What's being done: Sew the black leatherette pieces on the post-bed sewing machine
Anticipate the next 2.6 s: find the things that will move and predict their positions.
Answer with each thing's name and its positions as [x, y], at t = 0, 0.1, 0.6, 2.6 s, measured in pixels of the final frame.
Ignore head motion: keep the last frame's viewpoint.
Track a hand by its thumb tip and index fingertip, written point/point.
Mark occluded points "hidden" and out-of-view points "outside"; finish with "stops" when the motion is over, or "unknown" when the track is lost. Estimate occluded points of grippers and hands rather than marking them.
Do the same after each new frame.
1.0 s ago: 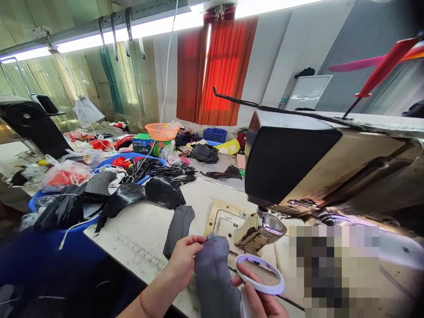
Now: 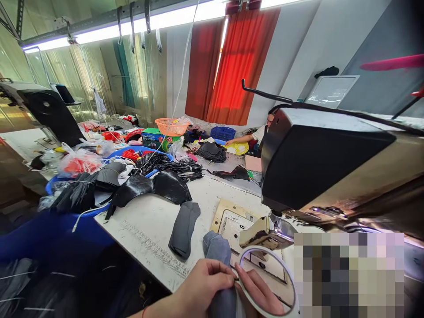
roll of white tape: [268, 281] [260, 279] [259, 282] hidden
dark grey leatherette piece: [224, 302] [220, 307] [221, 306] [185, 225]
left hand: [238, 281]/[232, 281] [235, 285]/[227, 287] [231, 287]/[222, 285] [215, 245]/[215, 235]
right hand: [238, 288]/[232, 268] [235, 288]/[229, 270] [228, 280]/[228, 270] unknown

